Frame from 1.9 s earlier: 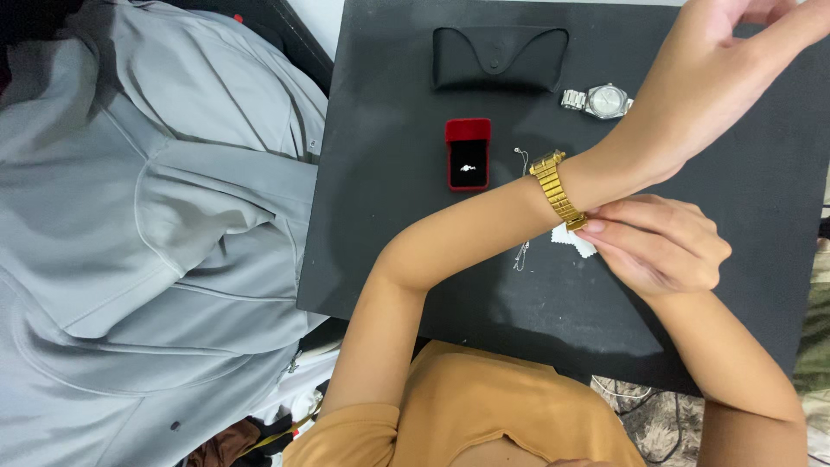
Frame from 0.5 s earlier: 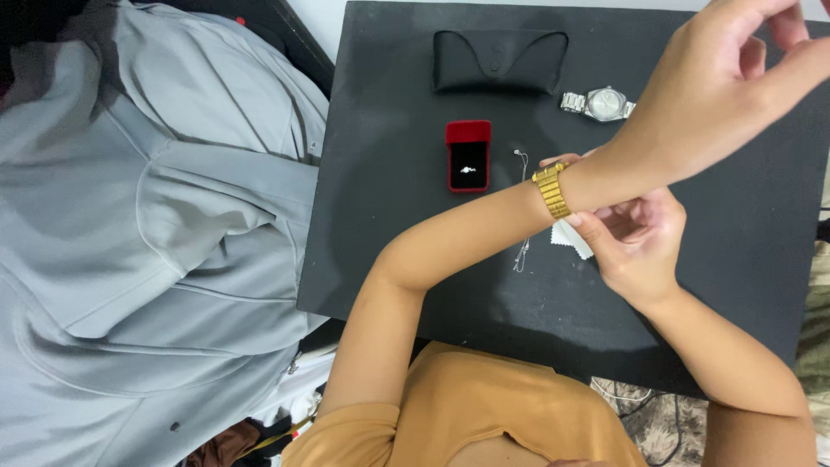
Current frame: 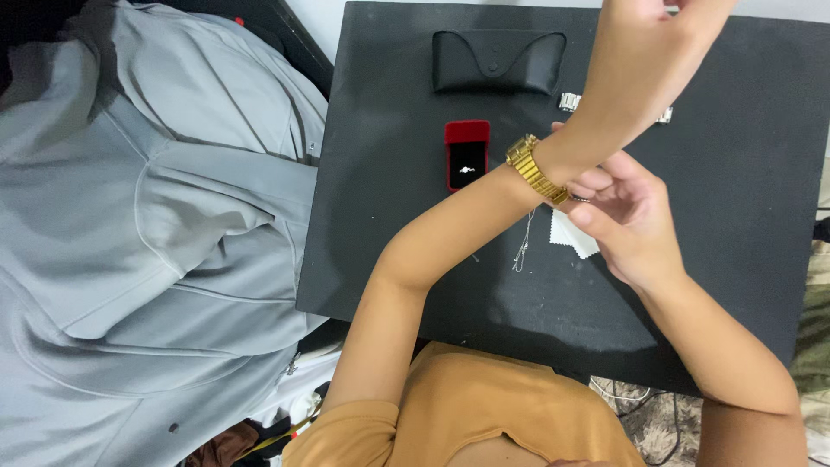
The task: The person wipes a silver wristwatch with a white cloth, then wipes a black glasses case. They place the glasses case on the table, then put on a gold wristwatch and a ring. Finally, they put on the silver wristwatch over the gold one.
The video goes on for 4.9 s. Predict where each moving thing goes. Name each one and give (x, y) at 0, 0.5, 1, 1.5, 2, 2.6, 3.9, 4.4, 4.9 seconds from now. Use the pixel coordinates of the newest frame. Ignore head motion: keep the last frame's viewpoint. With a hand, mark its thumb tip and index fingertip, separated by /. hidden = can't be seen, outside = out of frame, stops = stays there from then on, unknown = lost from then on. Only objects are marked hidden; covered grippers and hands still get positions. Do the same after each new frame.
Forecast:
red ring box: (467, 156) (467, 156) (467, 156) (467, 156) (467, 156) (467, 156) (569, 158) (575, 163) (578, 158)
silver ring with stone: (466, 170) (466, 170) (466, 170) (466, 170) (466, 170) (466, 170) (563, 166) (562, 173) (584, 161)
gold wristwatch: (533, 169) (528, 167) (525, 172) (544, 189) (540, 193) (459, 191) (414, 209) (421, 219) (424, 220)
left hand: outside/(737, 14) outside/(723, 10) (737, 18)/(721, 11) (770, 126)/outside (780, 145)/outside (646, 123)/(679, 105) (565, 142)/(592, 118) (556, 206)/(598, 134) (563, 206)/(604, 134)
right hand: (563, 207)/(564, 131) (555, 205)/(554, 163) (554, 214)/(558, 130) (548, 228)/(525, 160) (564, 216)/(527, 167) (518, 196)/(529, 135) (587, 127)/(602, 108) (581, 159)/(606, 152) (567, 177)/(576, 169)

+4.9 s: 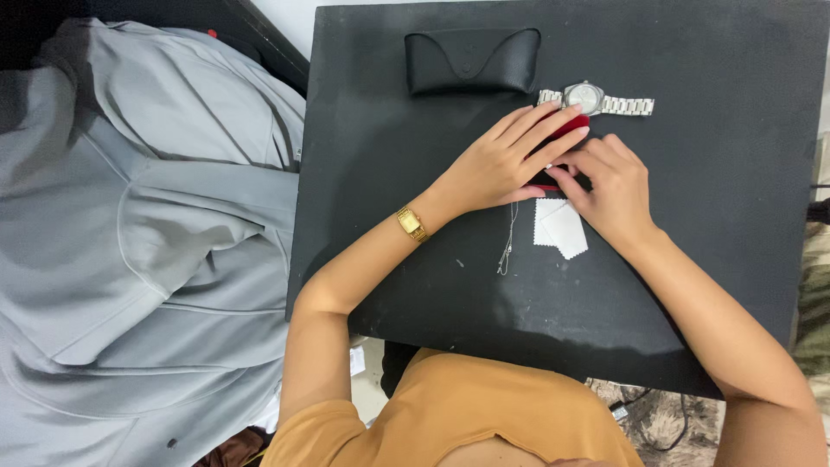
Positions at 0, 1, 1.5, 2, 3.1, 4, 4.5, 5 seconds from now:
red ring box: (555, 153) (556, 185) stops
silver ring with stone: (563, 155) (631, 106) (617, 119) (584, 149) (585, 162) (538, 100) (546, 101) (557, 90)
silver wristwatch: (584, 97) (584, 97) (584, 97) (584, 97) (584, 97) (584, 97) (617, 93) (673, 33)
gold wristwatch: (411, 223) (408, 276) (411, 271) (412, 267) (426, 253) (412, 214) (417, 212) (428, 202)
left hand: (550, 201)/(584, 126) (576, 175)/(627, 127) (581, 176)/(635, 129) (593, 157)/(655, 121) (608, 149)/(608, 136) (571, 111)/(583, 92) (569, 121)/(577, 105) (578, 116)/(593, 95)
right hand: (552, 171)/(560, 163) (638, 120)/(659, 107) (610, 125)/(665, 89) (599, 159)/(668, 43) (604, 164)/(637, 87) (607, 114)/(619, 72) (598, 95)/(614, 59) (666, 45)/outside

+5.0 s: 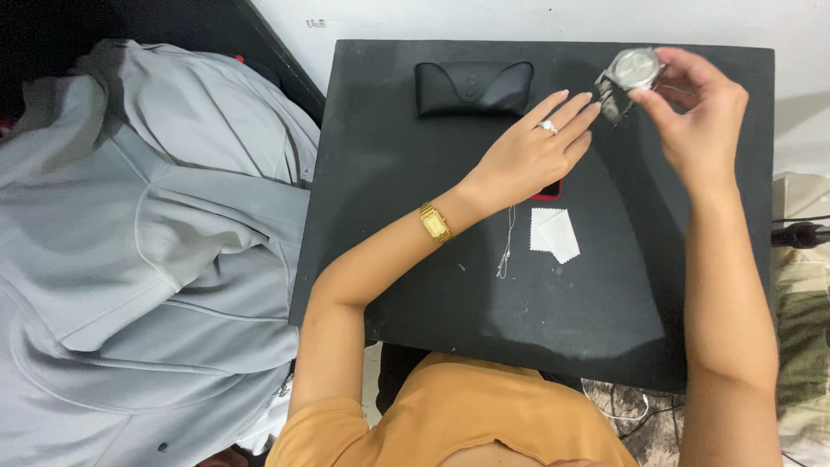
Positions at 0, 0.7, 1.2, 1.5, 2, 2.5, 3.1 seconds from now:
silver ring with stone: (547, 126) (555, 106) (558, 111) (561, 104) (566, 91) (571, 80) (638, 46)
silver wristwatch: (633, 70) (623, 85) (599, 93) (590, 94) (573, 109) (550, 133) (556, 140)
gold wristwatch: (434, 222) (450, 216) (459, 215) (467, 217) (484, 195) (491, 190) hidden
left hand: (566, 148)/(577, 131) (577, 129)/(599, 99) (577, 135)/(589, 106) (586, 139)/(601, 113) (607, 115)/(625, 68) (605, 103)/(619, 57) (644, 71)/(640, 81)
right hand: (635, 94)/(654, 60) (611, 111)/(637, 69) (582, 114)/(608, 76) (575, 119)/(598, 80) (558, 134)/(579, 97) (535, 162)/(560, 124) (522, 178)/(555, 143)

